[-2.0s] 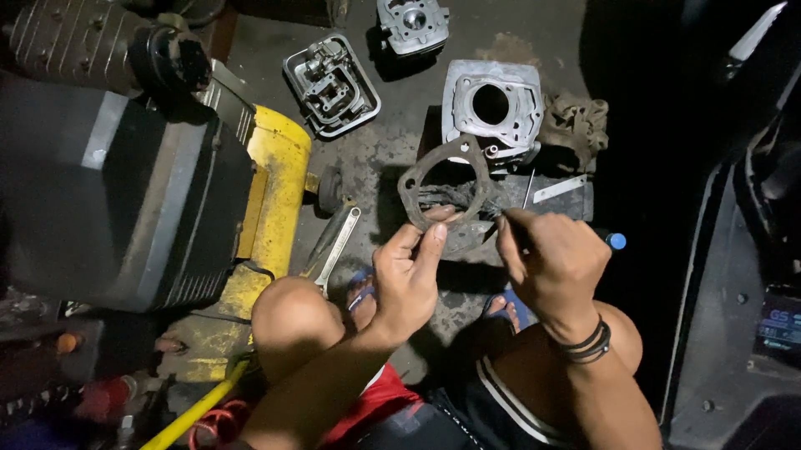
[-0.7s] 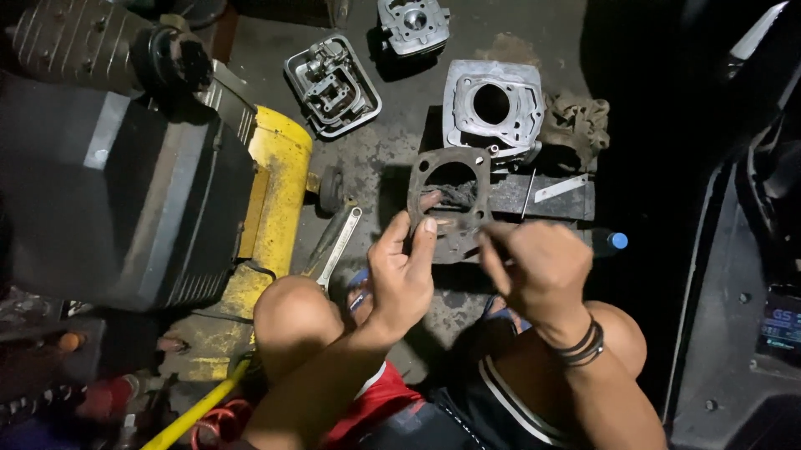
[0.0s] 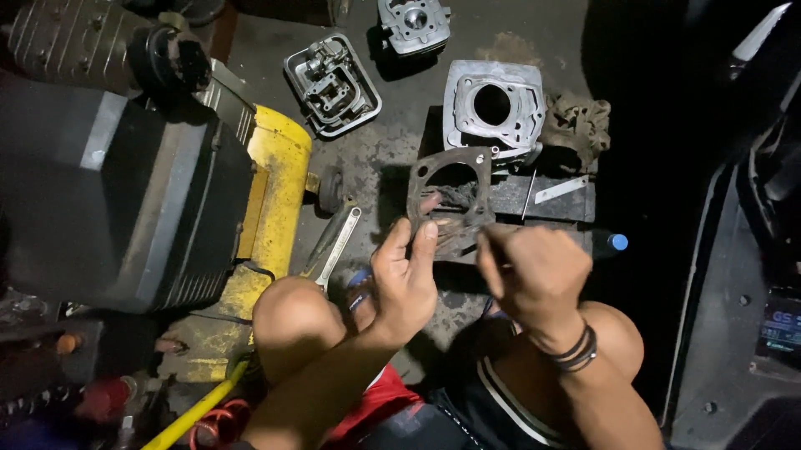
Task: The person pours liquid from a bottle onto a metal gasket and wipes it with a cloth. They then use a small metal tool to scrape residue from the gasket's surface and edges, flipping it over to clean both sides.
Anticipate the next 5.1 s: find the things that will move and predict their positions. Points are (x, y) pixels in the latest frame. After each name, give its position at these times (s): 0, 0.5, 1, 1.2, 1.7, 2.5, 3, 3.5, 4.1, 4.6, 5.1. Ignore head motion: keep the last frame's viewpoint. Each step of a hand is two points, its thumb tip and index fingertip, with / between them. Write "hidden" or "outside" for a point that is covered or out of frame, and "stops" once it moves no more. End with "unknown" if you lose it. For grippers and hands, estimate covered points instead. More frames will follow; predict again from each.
left hand: (435, 229)/(443, 208) (431, 228)/(437, 202) (429, 227)/(436, 204) (433, 228)/(438, 202) (451, 233)/(440, 200) (451, 237)/(449, 218) (448, 236)/(447, 217) stops
right hand: (477, 238)/(491, 234) (484, 229)/(490, 224) (474, 234)/(480, 230) (505, 238)/(501, 229) (495, 232)/(497, 222) (493, 230)/(495, 221) (491, 231)/(492, 224) (490, 227)/(487, 220) (476, 231)/(488, 231) (484, 227)/(484, 224) (491, 223)/(489, 219)

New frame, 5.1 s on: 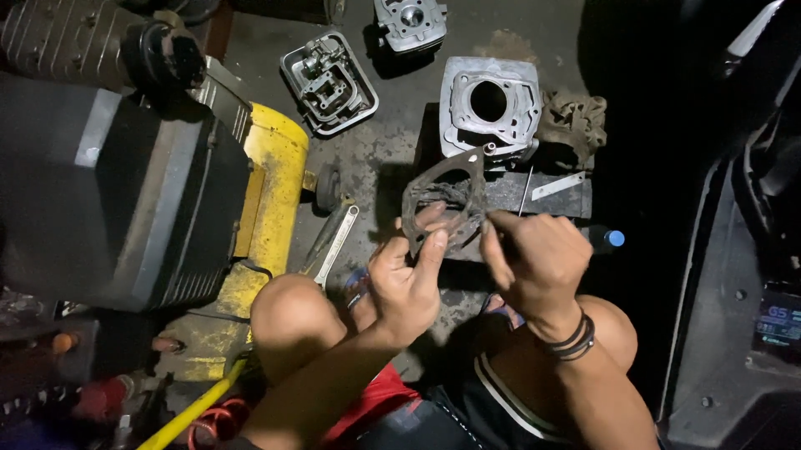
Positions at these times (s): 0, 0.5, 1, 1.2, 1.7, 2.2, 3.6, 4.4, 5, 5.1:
small wire brush: (493, 225) (491, 225) (490, 224) (479, 236) (468, 244) (471, 239) (466, 243) (470, 241) (472, 236) (486, 225)
left hand: (441, 231)/(440, 211) (441, 231)/(439, 208) (440, 232)/(438, 207) (438, 229)/(438, 206) (437, 227)/(435, 204) (434, 227)/(432, 204) (428, 229)/(424, 206) (436, 227)/(433, 206) (432, 225)/(428, 202) (436, 227)/(436, 204)
right hand: (488, 220)/(486, 216) (484, 219)/(487, 216) (484, 219)/(487, 215) (472, 230)/(475, 228) (464, 237)/(462, 233) (468, 233)/(469, 231) (465, 238)/(461, 235) (468, 237)/(468, 231) (468, 228)/(468, 227) (479, 219)/(483, 215)

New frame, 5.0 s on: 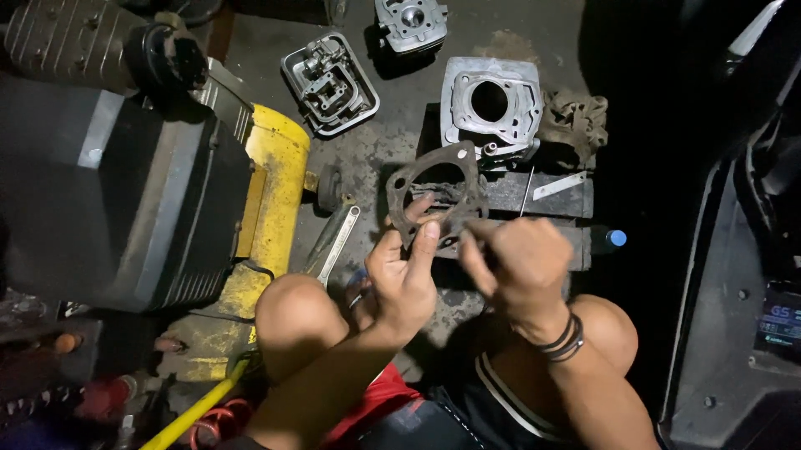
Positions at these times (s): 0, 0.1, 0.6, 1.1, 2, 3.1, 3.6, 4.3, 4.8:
gray metal cylinder gasket: (437, 199) (438, 200) (440, 199) (441, 198) (436, 199) (432, 201) (427, 190) (417, 188) (436, 202)
small wire brush: (473, 235) (487, 224) (486, 221) (486, 225) (487, 228) (476, 238) (502, 214) (502, 243) (502, 236)
left hand: (432, 224)/(428, 202) (436, 226)/(436, 204) (438, 227)/(429, 201) (437, 226)/(419, 195) (438, 230)/(415, 202) (428, 224)/(411, 205) (422, 211)/(416, 200) (415, 215)/(437, 210) (427, 217)/(435, 224)
right hand: (468, 227)/(469, 227) (479, 218)/(483, 214) (483, 218)/(483, 215) (480, 222)/(482, 218) (479, 223)/(481, 217) (470, 235)/(469, 232) (503, 215)/(498, 214) (484, 241)/(482, 229) (498, 236)/(498, 225)

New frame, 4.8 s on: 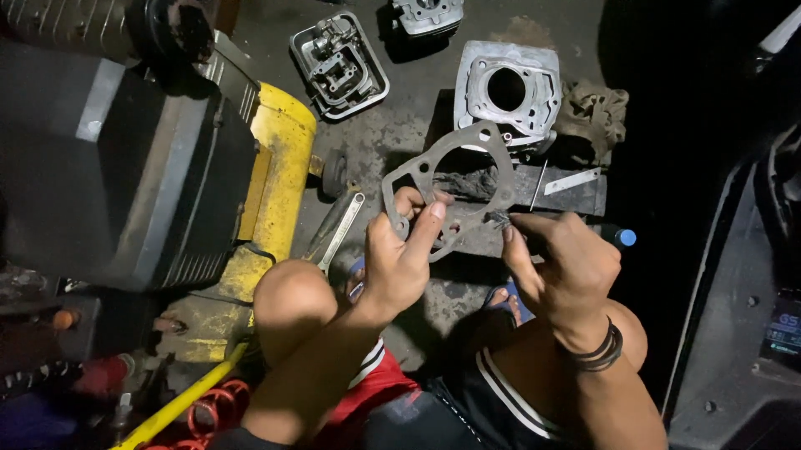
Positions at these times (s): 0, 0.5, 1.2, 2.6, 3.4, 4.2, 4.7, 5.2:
small wire brush: (516, 228) (500, 239) (479, 257) (479, 259) (490, 243) stops
left hand: (440, 205)/(447, 213) (442, 201)/(438, 226) (441, 203)/(437, 222) (436, 203)/(433, 223) (437, 205)/(429, 230) stops
right hand: (512, 227)/(512, 217) (497, 232)/(497, 225) (487, 256)/(476, 237) (476, 253)/(488, 264) (486, 238)/(488, 239) (481, 245)/(485, 251) (476, 247)/(487, 255) (479, 246)/(482, 241)

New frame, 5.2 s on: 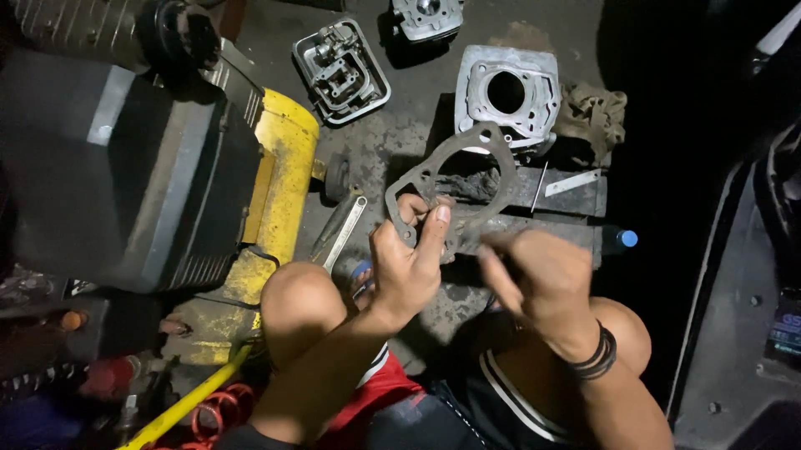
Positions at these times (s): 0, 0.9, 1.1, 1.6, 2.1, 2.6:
small wire brush: (489, 250) (489, 252) (478, 264) (483, 258) (489, 252) (493, 250)
right hand: (481, 249)/(484, 243) (483, 251)/(483, 247) (472, 262)/(479, 267) (476, 260)/(485, 262) (479, 249)/(497, 261) (483, 247)/(494, 253)

